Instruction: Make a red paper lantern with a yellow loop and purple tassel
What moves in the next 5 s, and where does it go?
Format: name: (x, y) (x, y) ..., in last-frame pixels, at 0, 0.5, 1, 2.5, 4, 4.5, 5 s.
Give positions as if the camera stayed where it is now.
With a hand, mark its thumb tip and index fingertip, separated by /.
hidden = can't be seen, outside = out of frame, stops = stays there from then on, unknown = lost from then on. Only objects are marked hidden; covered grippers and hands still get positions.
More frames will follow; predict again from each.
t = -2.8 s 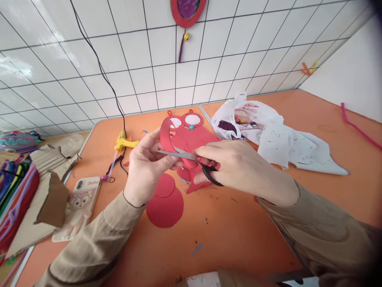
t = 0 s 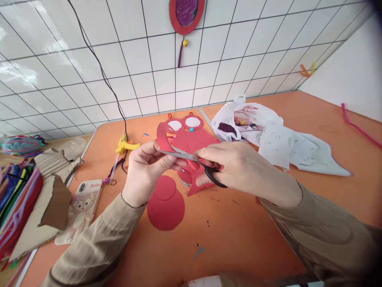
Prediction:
black-handled scissors: (198, 159) (197, 160) (197, 159) (196, 159) (196, 160) (215, 138) (223, 125)
red paper ring: (173, 146) (175, 145) (173, 146) (174, 149) (177, 149) (178, 140) (179, 139)
left hand: (180, 153)/(177, 152) (181, 153)/(179, 153) (180, 154)/(179, 153) (183, 156)/(180, 155) (183, 158)/(180, 156) (177, 150)/(173, 152) (192, 161)/(187, 158)
right hand: (195, 170)/(213, 172) (195, 171)/(212, 171) (192, 176)/(209, 172) (190, 174)/(209, 172) (191, 176)/(205, 173) (198, 159)/(204, 149) (197, 149)/(204, 137)

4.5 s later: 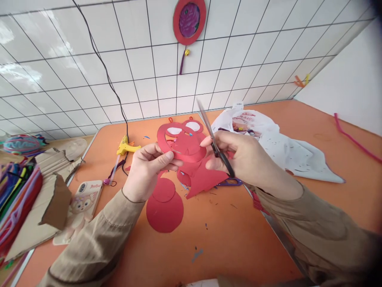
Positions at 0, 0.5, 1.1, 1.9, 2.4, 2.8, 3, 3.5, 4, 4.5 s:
black-handled scissors: (214, 143) (221, 130) (221, 131) (205, 153) (197, 162) (196, 163) (195, 163) (197, 163) (195, 164) (194, 164)
red paper ring: (180, 143) (180, 142) (184, 145) (177, 132) (167, 136) (176, 136) (178, 136) (171, 133) (179, 136) (174, 137)
left hand: (179, 152)/(174, 155) (192, 163)/(187, 160) (180, 154)/(180, 158) (178, 152)/(175, 150) (179, 155)/(174, 152) (180, 156)/(171, 138) (179, 158)/(170, 135) (176, 153)/(166, 133) (182, 157)/(173, 136) (182, 159)/(177, 138)
right hand: (198, 162)/(204, 152) (197, 152)/(204, 141) (200, 153)/(208, 144) unknown

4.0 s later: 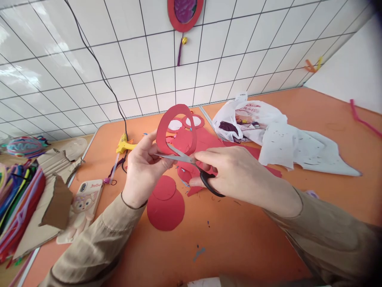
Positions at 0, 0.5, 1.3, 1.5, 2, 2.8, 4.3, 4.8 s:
red paper ring: (176, 132) (170, 133) (167, 134) (169, 134) (168, 134) (169, 134) (171, 132) (170, 131)

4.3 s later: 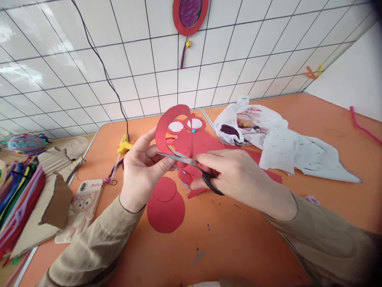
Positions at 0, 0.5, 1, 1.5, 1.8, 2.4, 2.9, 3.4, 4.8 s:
red paper ring: (174, 133) (173, 132) (176, 133) (174, 134) (174, 134) (176, 135) (176, 135) (187, 136) (170, 135)
left hand: (179, 158)/(167, 131) (176, 156)/(167, 131) (179, 157)/(167, 130) (181, 159)/(167, 132) (182, 159)/(167, 131) (181, 159)/(167, 127) (180, 159)/(167, 132) (178, 158)/(162, 125) (181, 157)/(172, 138)
right hand: (189, 174)/(216, 177) (188, 177)/(215, 177) (187, 185)/(213, 176) (189, 173)/(212, 177) (190, 172)/(212, 176) (189, 176)/(210, 175) (189, 174)/(206, 175) (189, 174)/(211, 176) (189, 174)/(202, 174)

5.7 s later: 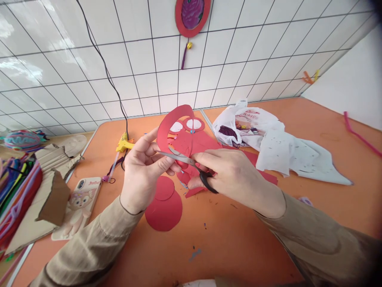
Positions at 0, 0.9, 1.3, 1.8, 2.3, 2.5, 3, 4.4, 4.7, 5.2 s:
black-handled scissors: (193, 163) (194, 163) (193, 163) (194, 163) (194, 163) (193, 163) (193, 163) (193, 163) (195, 162) (215, 142)
red paper ring: (175, 133) (186, 132) (178, 133) (168, 137) (172, 135) (172, 135) (169, 136) (170, 137) (174, 134) (166, 137)
left hand: (178, 153)/(166, 133) (177, 156)/(164, 127) (180, 158)/(169, 132) (180, 155)/(170, 136) (175, 156)/(163, 123) (174, 157)/(165, 125) (177, 154)/(167, 132) (181, 157)/(169, 142) (176, 153)/(166, 132) (164, 144)/(154, 142)
right hand: (188, 170)/(205, 174) (188, 171)/(206, 174) (188, 171)/(202, 172) (187, 171)/(200, 173) (187, 171)/(201, 172) (187, 171)/(198, 170) (189, 169)/(203, 174) (185, 173)/(193, 171) (187, 172)/(202, 171) (199, 154)/(219, 158)

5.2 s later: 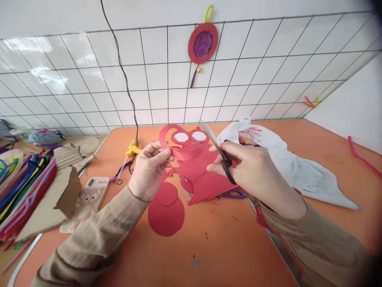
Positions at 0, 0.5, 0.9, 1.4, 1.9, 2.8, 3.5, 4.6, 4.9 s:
black-handled scissors: (220, 151) (205, 166) (203, 170) (203, 173) (200, 174) (196, 176) (200, 179) (196, 177) (203, 168)
red paper ring: (177, 143) (177, 134) (170, 141) (164, 147) (159, 152) (156, 150) (158, 153) (156, 163) (155, 158)
left hand: (175, 149)/(165, 147) (172, 150)/(160, 142) (167, 154)/(156, 145) (163, 159)/(154, 149) (162, 163)/(153, 152) (162, 165)/(152, 155) (163, 170)/(153, 162) (166, 178)/(158, 167) (158, 174)/(147, 171)
right hand: (204, 161)/(222, 166) (202, 182)/(226, 181) (202, 185)/(226, 184) (200, 188)/(223, 184) (198, 189)/(220, 185) (195, 189)/(211, 187) (202, 192)/(223, 189) (199, 186)/(203, 187) (202, 183)/(205, 176)

